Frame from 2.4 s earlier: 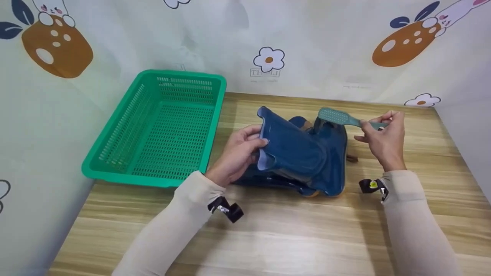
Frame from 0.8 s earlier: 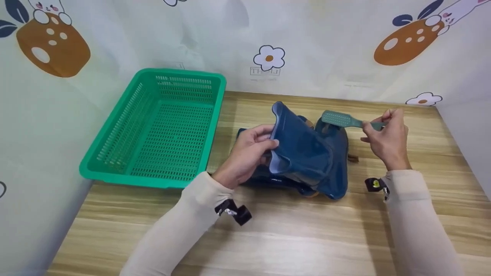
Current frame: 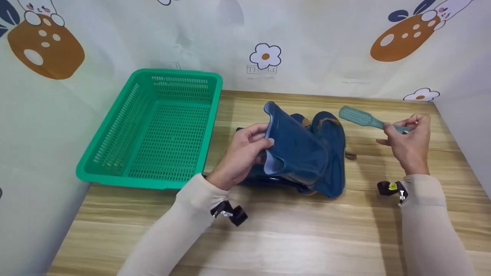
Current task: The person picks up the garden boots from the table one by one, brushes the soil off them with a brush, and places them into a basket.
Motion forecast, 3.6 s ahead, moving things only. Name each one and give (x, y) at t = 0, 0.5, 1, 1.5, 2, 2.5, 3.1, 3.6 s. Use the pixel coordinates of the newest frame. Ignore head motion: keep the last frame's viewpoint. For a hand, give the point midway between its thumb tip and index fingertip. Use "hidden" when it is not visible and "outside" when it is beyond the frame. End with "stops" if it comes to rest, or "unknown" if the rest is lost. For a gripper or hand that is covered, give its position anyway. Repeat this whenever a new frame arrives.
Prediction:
dark blue rubber boot: (308, 153) (307, 152) (318, 152) (322, 151) (318, 150) (319, 147) (316, 148) (320, 147)
teal plastic brush: (374, 122) (365, 119) (367, 120) (343, 118) (346, 106) (352, 110) (371, 113) (381, 127)
left hand: (272, 138) (272, 134) (291, 135) (296, 134) (290, 130) (294, 122) (286, 126) (299, 115)
right hand: (392, 127) (382, 123) (382, 121) (351, 110) (356, 101) (365, 105) (385, 113) (398, 127)

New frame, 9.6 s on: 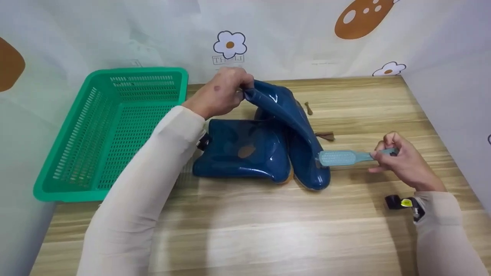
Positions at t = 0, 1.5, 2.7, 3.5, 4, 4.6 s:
dark blue rubber boot: (294, 123) (287, 120) (282, 118) (280, 119) stops
teal plastic brush: (357, 156) (354, 151) (335, 106) (294, 100) (307, 101) (293, 98)
left hand: (249, 97) (236, 101) (237, 101) (236, 101) (228, 101) (227, 104)
right hand: (377, 153) (375, 148) (353, 102) (311, 94) (317, 95) (304, 92)

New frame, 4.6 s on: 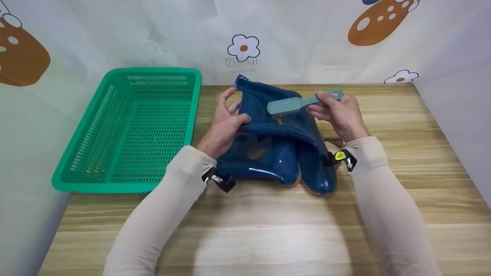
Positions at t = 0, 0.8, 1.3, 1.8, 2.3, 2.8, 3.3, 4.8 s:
teal plastic brush: (305, 101) (325, 98) (326, 104) (319, 112) (322, 108) (315, 111) (335, 104) (317, 101)
right hand: (315, 96) (332, 95) (334, 99) (327, 105) (332, 102) (330, 104) (346, 99) (332, 94)

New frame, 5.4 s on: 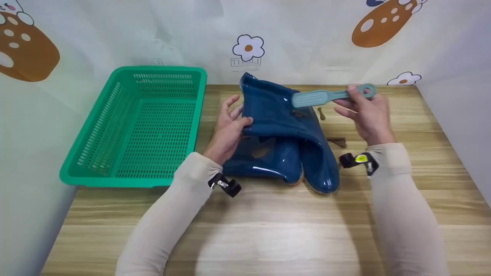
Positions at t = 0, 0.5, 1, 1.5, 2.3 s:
teal plastic brush: (332, 96) (345, 104) (332, 105) (337, 97) (350, 112)
right hand: (345, 91) (353, 97) (342, 98) (350, 92) (359, 105)

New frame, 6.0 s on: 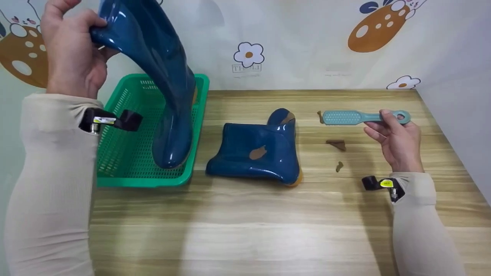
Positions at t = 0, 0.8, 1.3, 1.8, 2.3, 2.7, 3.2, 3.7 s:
dark blue rubber boot: hidden (141, 85) (136, 93) (136, 100) (135, 103) (132, 107) (131, 113) (131, 113)

